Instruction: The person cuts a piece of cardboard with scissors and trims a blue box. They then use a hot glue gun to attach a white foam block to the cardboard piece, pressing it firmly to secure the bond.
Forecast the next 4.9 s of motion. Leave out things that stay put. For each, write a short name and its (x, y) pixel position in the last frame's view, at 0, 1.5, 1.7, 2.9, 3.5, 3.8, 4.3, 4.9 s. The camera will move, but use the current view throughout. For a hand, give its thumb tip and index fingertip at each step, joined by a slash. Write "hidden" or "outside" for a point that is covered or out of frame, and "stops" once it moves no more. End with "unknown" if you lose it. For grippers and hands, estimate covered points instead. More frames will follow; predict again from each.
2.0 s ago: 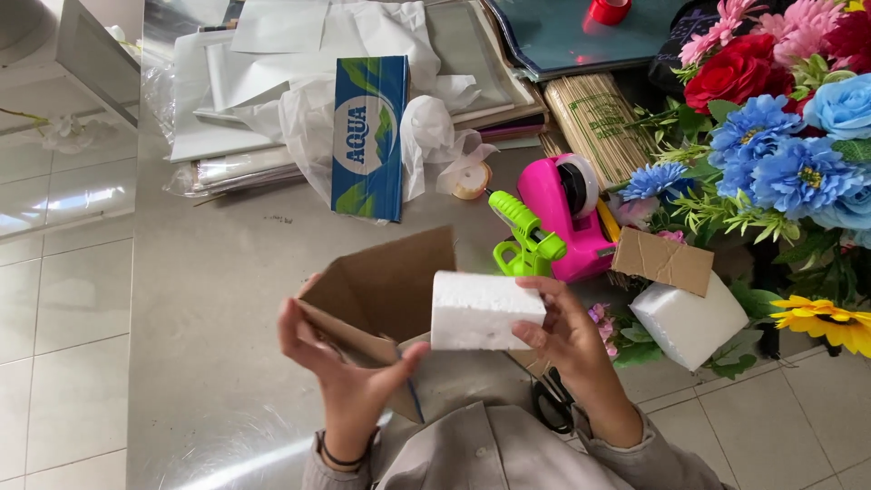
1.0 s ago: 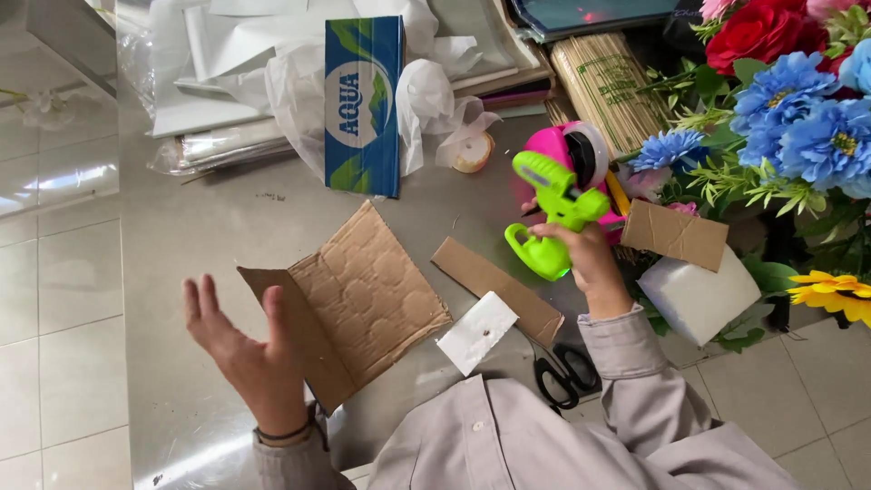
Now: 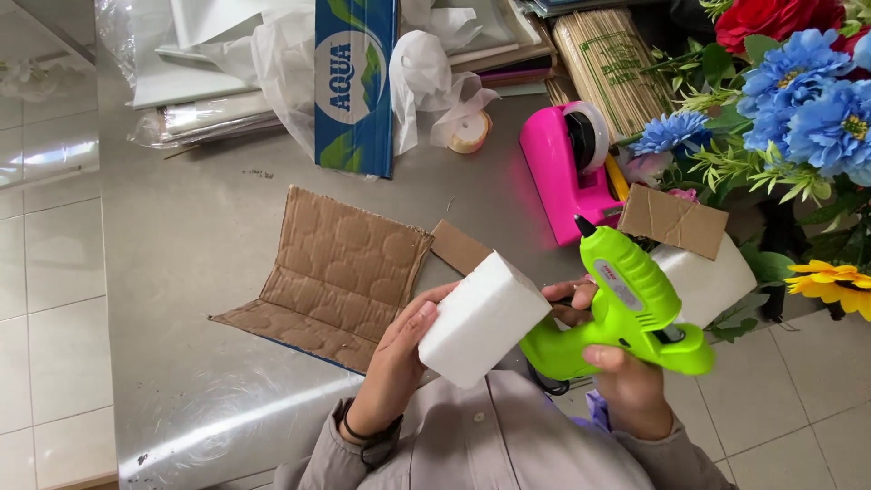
white rectangular foam block: (483, 320) (466, 316) (461, 311) (422, 270) (429, 272) (429, 274) (429, 275) (422, 271)
lime green hot glue gun: (619, 310) (597, 344) (587, 332) (537, 383) (545, 366) (556, 356) (581, 340) (565, 340)
left hand: (431, 306)/(461, 287) (410, 291)/(448, 296) (392, 290)/(426, 262) (446, 315)/(393, 266) (451, 320)/(396, 267) (450, 323)/(393, 263) (454, 340)/(400, 279) (445, 326)/(392, 278)
right hand: (591, 353)/(581, 301) (578, 389)/(560, 354) (566, 379)/(550, 336) (518, 392)/(524, 376) (529, 377)/(523, 370) (536, 371)/(530, 337) (553, 359)/(545, 351) (546, 356)/(537, 350)

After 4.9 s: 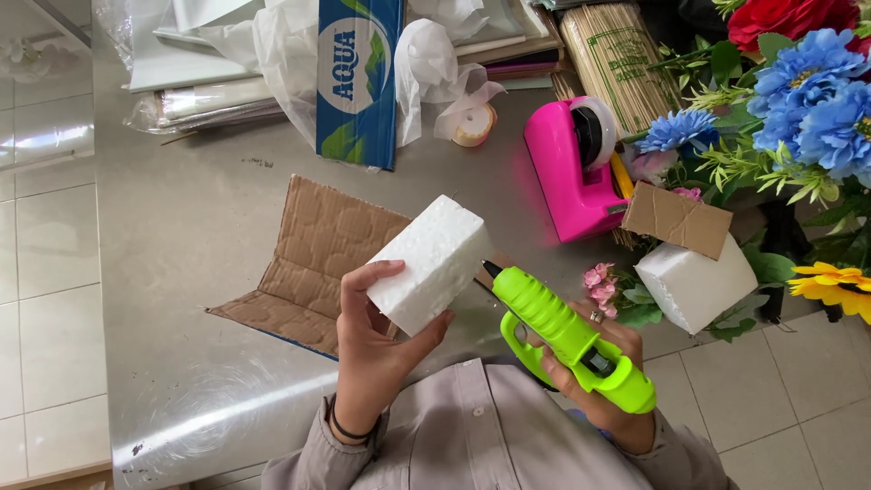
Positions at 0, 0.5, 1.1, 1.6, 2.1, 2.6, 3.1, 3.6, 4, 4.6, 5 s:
lime green hot glue gun: (569, 339) (570, 326) (527, 349) (502, 369) (522, 350) (531, 345) (519, 354) (544, 337) (537, 345) (517, 361) (527, 367)
left hand: (448, 322)/(396, 272) (447, 320)/(395, 272) (451, 314)/(391, 265) (452, 311)/(390, 266) (448, 310)/(382, 265) (445, 311)/(381, 262) (441, 307)/(376, 259) (439, 310)/(373, 255) (436, 311)/(372, 255) (439, 310)/(377, 259) (441, 310)/(378, 262)
right hand: (549, 354)/(540, 348) (545, 342)/(547, 340) (523, 369)/(515, 366) (511, 382)/(535, 383) (525, 368)/(530, 362) (528, 358)/(528, 346) (519, 365)/(517, 359) (533, 347)/(531, 341) (528, 351)/(541, 344) (515, 374)/(532, 366) (523, 378)/(527, 352)

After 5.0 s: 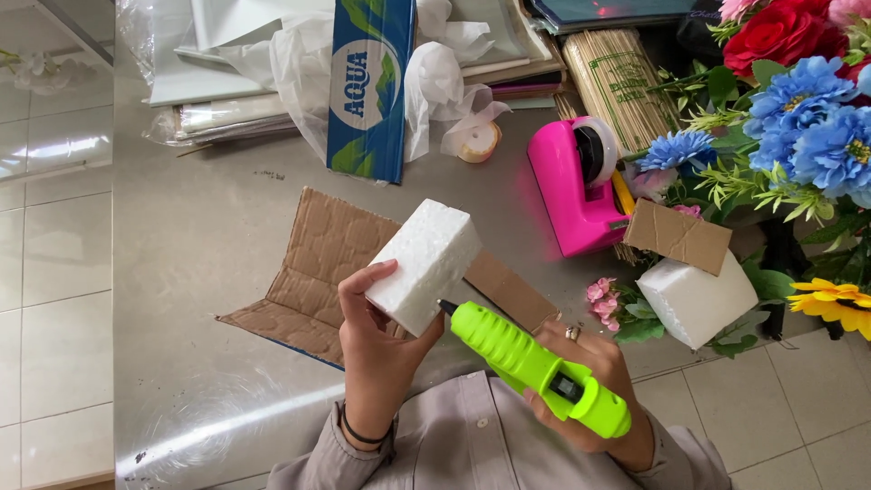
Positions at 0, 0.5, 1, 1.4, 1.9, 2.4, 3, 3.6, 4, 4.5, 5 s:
white rectangular foam block: (423, 267) (425, 270) (427, 284) (445, 293) (486, 303) (466, 282) (482, 304) (522, 328) (522, 336) (526, 337) (516, 343)
large folded brown cardboard: (323, 280) (323, 280) (323, 280) (323, 280) (323, 280) (342, 297) (419, 281) (457, 273) (463, 273) (471, 270) (473, 267)
lime green hot glue gun: (536, 369) (564, 333) (563, 237) (533, 215) (534, 207) stops
left hand: (447, 320)/(387, 272) (446, 323)/(385, 273) (440, 335)/(397, 272) (449, 348)/(418, 278) (467, 373)/(447, 283) (298, 340)/(291, 330) (384, 375)/(344, 277) (453, 425)/(415, 271) (455, 428)/(432, 287) (458, 424)/(442, 289) (472, 441)/(441, 290)
right hand: (528, 388)/(532, 362) (550, 359)/(557, 334) (544, 255)/(544, 236) (527, 250)/(545, 250) (493, 341)/(488, 262) (480, 312)/(478, 254) (477, 319)/(492, 268) (538, 334)/(537, 300) (529, 342)/(540, 312) (538, 335)/(544, 312) (524, 350)/(537, 324)

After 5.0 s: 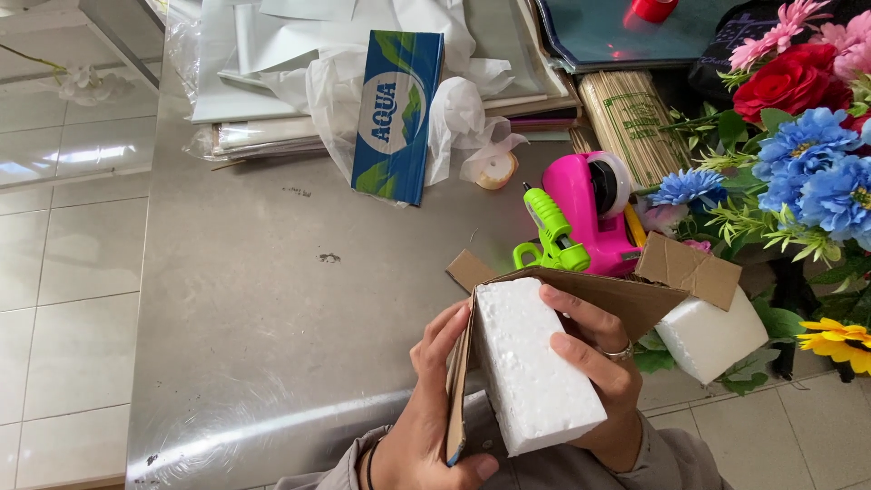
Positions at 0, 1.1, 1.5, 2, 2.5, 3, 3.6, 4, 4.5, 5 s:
white rectangular foam block: (536, 365) (540, 367) (532, 367) (506, 333) (513, 340) (509, 396) (540, 374) (504, 359) (457, 324) (471, 329)
large folded brown cardboard: (497, 289) (519, 288) (504, 278) (474, 263) (476, 261) (450, 351) (533, 422) (508, 402) (473, 378) (458, 339)
left hand: (492, 459)/(465, 309) (504, 450)/(478, 329) (521, 455)/(471, 348) (523, 394)/(461, 351) (518, 377)/(433, 366) (487, 454)/(468, 330) (531, 434)/(496, 333) (510, 415)/(452, 334) (462, 373)/(414, 305) (477, 387)/(429, 310)
right hand: (543, 373)/(558, 348) (552, 372)/(561, 355) (552, 368)/(554, 345) (510, 402)/(534, 295) (497, 391)/(529, 293) (518, 448)/(519, 342) (555, 429)/(539, 340) (586, 377)/(576, 335) (549, 328)/(533, 259) (492, 359)/(503, 282)

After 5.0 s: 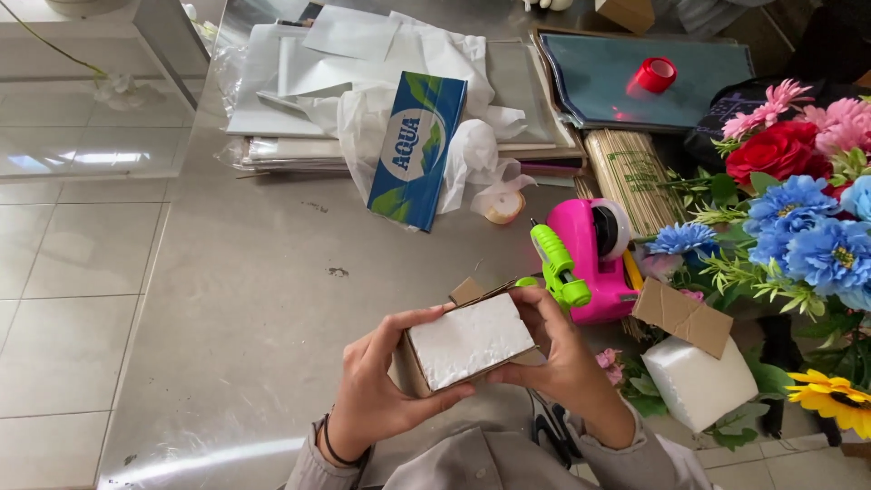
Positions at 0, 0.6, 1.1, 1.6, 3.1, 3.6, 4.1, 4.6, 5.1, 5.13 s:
white rectangular foam block: (471, 342) (451, 340) (481, 296) (400, 296) (292, 307) (327, 318) (331, 342) (335, 348) (322, 340) (322, 340)
large folded brown cardboard: (456, 354) (429, 349) (452, 244) (470, 266) (433, 342) (467, 326) (478, 346) (489, 344) (471, 339) (471, 339)
lime green hot glue gun: (555, 272) (555, 272) (555, 272) (555, 272) (594, 289) (538, 409) (518, 428) (507, 410) (496, 411) (496, 412)
left hand: (474, 394)/(436, 315) (438, 389)/(419, 305) (467, 361)/(425, 286) (434, 350)/(368, 288) (248, 320)/(257, 280) (291, 344)/(269, 269) (289, 373)/(268, 287) (291, 380)/(277, 300) (277, 371)/(260, 297) (277, 371)/(261, 297)
right hand: (488, 375)/(503, 304) (463, 381)/(478, 310) (455, 340)/(516, 302) (449, 372)/(451, 311) (579, 310)/(566, 286) (541, 453)/(511, 418) (506, 462)/(492, 447) (498, 443)/(487, 429) (491, 444)/(481, 435) (490, 446)/(480, 437)

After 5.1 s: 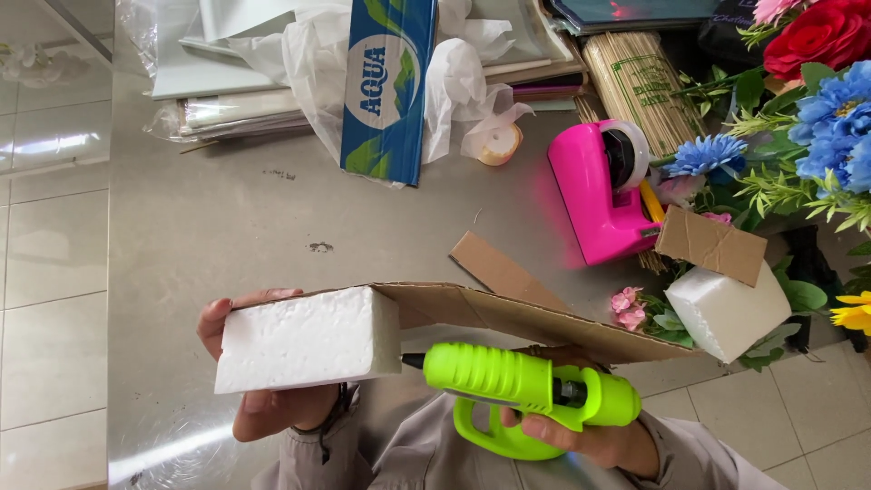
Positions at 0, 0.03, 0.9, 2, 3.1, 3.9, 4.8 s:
white rectangular foam block: (308, 340) (308, 341) (303, 339) (306, 344) (308, 345) (272, 303) (309, 315)
large folded brown cardboard: (483, 310) (483, 311) (481, 297) (480, 294) (483, 311) (452, 273) (460, 241)
lime green hot glue gun: (524, 395) (524, 396) (524, 364) (527, 357) (524, 383) (543, 372) (577, 250)
left hand: (261, 387)/(220, 304) (261, 387)/(221, 304) (250, 387)/(220, 307) (252, 396)/(228, 314) (235, 436)/(232, 320) (213, 356)/(203, 287) (289, 376)/(242, 298)
right hand: (520, 423)/(506, 411) (520, 426)/(506, 414) (519, 386)/(500, 390) (525, 382)/(496, 375) (540, 407)/(493, 387) (554, 398)/(518, 383) (630, 252)/(686, 196)

